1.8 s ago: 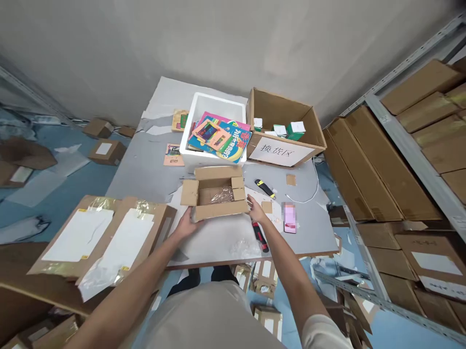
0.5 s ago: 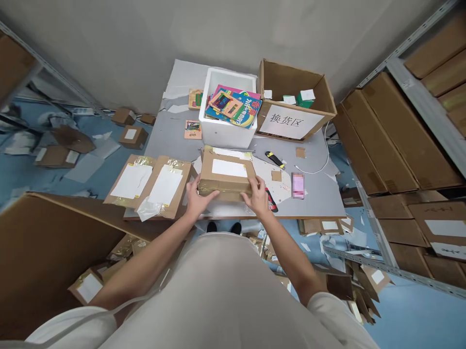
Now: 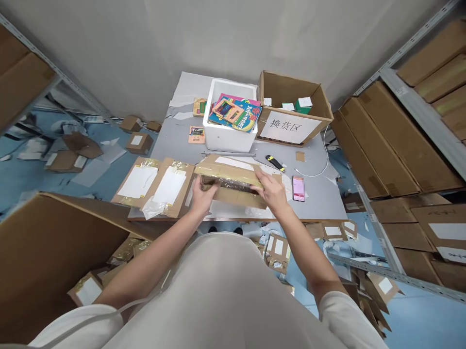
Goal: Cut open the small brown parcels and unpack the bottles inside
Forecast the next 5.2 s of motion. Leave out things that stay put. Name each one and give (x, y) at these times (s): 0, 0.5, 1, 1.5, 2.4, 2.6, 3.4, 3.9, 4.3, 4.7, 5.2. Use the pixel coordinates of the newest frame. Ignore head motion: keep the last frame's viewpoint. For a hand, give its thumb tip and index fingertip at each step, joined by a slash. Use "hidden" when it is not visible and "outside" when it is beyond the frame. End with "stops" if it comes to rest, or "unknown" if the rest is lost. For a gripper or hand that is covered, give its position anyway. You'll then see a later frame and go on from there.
open brown cardboard box with white labels: (232, 179) (270, 194) (297, 273) (316, 266) (316, 266) (316, 266) hidden hidden hidden hidden hidden
narrow taped brown parcel: (170, 189) (170, 189) (170, 189) (170, 189) (170, 189) (170, 189) (175, 191) (215, 185) (233, 184) stops
clear plastic wrap: (253, 209) (253, 209) (253, 209) (253, 209) (293, 269) (297, 281) hidden hidden hidden hidden hidden
left hand: (219, 184)/(210, 174) (256, 225)/(251, 190) (304, 267)/(294, 264) (285, 243)/(284, 230) (297, 242)/(291, 234) (298, 230)/(291, 224) unknown
right hand: (249, 186)/(252, 174) (296, 230)/(301, 216) (306, 317)/(314, 305) (300, 279)/(310, 270) (301, 275)/(304, 279) (302, 274)/(311, 281) (188, 172)/(191, 164) (236, 190)/(241, 186) (249, 203)/(256, 194) (248, 203)/(253, 190) (256, 183)/(254, 189)

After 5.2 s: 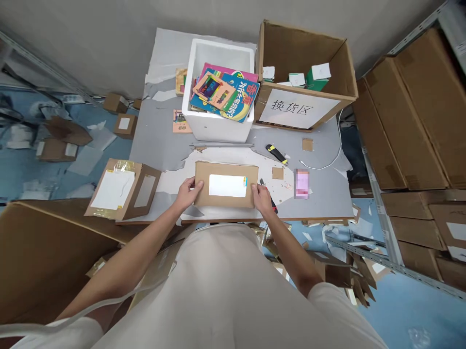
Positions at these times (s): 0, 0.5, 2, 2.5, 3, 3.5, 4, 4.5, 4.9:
red and black utility knife: (272, 202) (272, 202) (272, 202) (272, 202) (272, 202) (272, 202) (272, 202) (266, 192) (226, 178)
left hand: (202, 183)/(202, 179) (201, 191)/(200, 184) (205, 212)/(202, 195) (200, 182)/(202, 188) (201, 203)/(200, 193) (199, 200)/(201, 197) (193, 184)/(196, 194) (195, 192)/(190, 183) (214, 203)/(211, 187)
right hand: (252, 186)/(249, 191) (254, 196)/(252, 191) (247, 211)/(249, 195) (250, 183)/(248, 192) (252, 201)/(251, 189) (250, 198)/(248, 197) (255, 182)/(251, 190) (265, 202)/(269, 190) (237, 188)/(227, 176)

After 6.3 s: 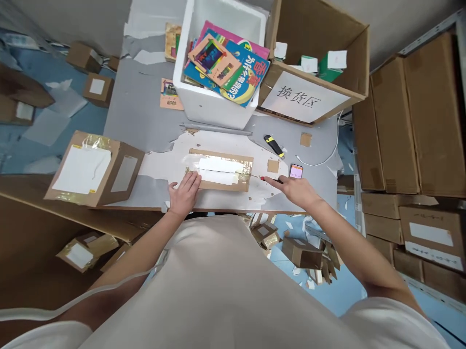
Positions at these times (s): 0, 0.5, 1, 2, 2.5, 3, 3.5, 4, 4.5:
narrow taped brown parcel: (221, 171) (223, 169) (221, 168) (221, 170) (223, 163) (220, 167) (220, 166) (208, 166) (208, 165)
red and black utility knife: (269, 180) (304, 184) (285, 179) (286, 197) (280, 189) (277, 194) (243, 220) (243, 186) (255, 182)
left hand: (200, 187)/(204, 175) (229, 190)/(226, 154) (230, 187)/(225, 151) (228, 188)/(225, 151) (226, 163)/(208, 151) (205, 169)/(200, 156) (201, 143)/(201, 135) (179, 175)/(171, 165) (219, 185)/(211, 153)
right hand: (290, 186)/(268, 177) (265, 188)/(265, 175) (264, 190)/(265, 177) (267, 207)/(262, 193) (235, 187)/(235, 180) (250, 174)/(247, 175) (246, 192)/(248, 187) (250, 165)/(252, 164) (247, 173)/(254, 171)

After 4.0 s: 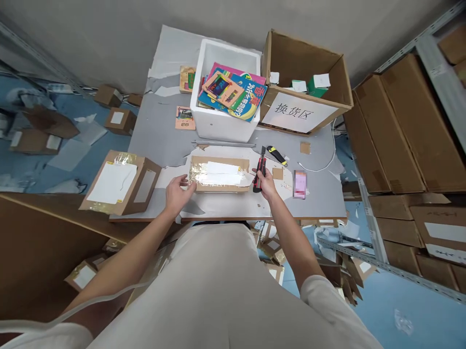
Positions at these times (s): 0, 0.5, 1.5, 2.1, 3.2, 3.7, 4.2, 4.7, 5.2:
narrow taped brown parcel: (220, 174) (219, 174) (220, 174) (220, 173) (220, 174) (219, 173) (223, 177) (228, 183) (227, 184)
red and black utility knife: (260, 171) (263, 174) (260, 185) (253, 181) (254, 194) (266, 189) (259, 183) (261, 182) (258, 194)
left hand: (194, 184)/(187, 176) (230, 192)/(222, 163) (223, 191)/(214, 156) (220, 191)/(212, 156) (222, 190)/(211, 156) (202, 191)/(185, 165) (198, 185)/(199, 184) (201, 185)/(203, 186) (206, 203)/(205, 199)
right hand: (257, 171)/(259, 170) (255, 178)/(261, 177) (261, 192)/(261, 177) (256, 195)/(255, 178) (258, 206)/(253, 188) (256, 195)/(261, 189) (250, 187)/(256, 188) (255, 185)/(257, 186) (252, 202)/(256, 199)

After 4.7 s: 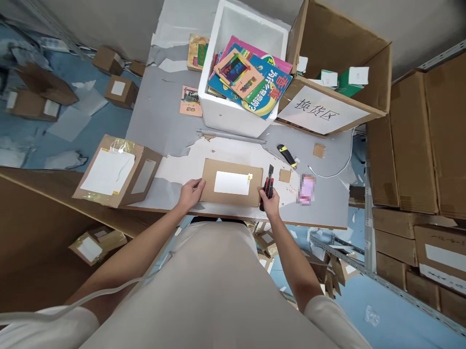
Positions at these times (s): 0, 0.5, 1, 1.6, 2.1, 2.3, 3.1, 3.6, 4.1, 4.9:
red and black utility knife: (267, 187) (262, 198) (271, 176) (232, 187) (227, 186) (220, 185) (278, 194) (275, 199) (271, 201) (280, 214)
left hand: (202, 183)/(204, 183) (207, 202)/(206, 196) (205, 178)/(205, 183) (223, 204)/(225, 196) (223, 203)/(226, 195) (223, 203)/(225, 194) (223, 202)/(224, 194) (234, 207)/(230, 175) (234, 206)/(229, 170) (233, 207)/(229, 171)
right hand: (261, 190)/(262, 190) (255, 206)/(259, 202) (263, 182)/(268, 186) (245, 193)/(230, 183) (238, 191)/(218, 185) (232, 190)/(214, 184) (296, 201)/(272, 192) (281, 211)/(278, 195) (272, 215)/(270, 194) (278, 229)/(283, 211)

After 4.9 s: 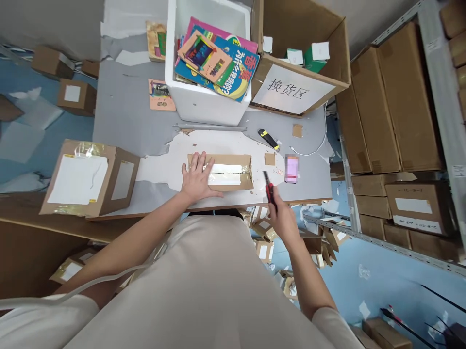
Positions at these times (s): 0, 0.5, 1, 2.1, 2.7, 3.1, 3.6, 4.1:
narrow taped brown parcel: (221, 172) (218, 162) (213, 159) (209, 163) (210, 163) (210, 162) (208, 162) (211, 163)
red and black utility knife: (269, 191) (244, 161) (243, 189) (252, 177) (247, 173) (245, 171) (242, 170) (245, 185)
left hand: (223, 194)/(213, 159) (192, 174)/(191, 173) (197, 157)/(192, 149) (209, 178)/(200, 151) (211, 181)/(200, 150) (213, 180)/(199, 149) stops
right hand: (269, 204)/(272, 188) (243, 164)/(243, 161) (238, 189)/(240, 187) (251, 183)/(255, 167) (248, 184)/(249, 166) (248, 183)/(245, 165) (248, 189)/(246, 170) (249, 206)/(249, 185)

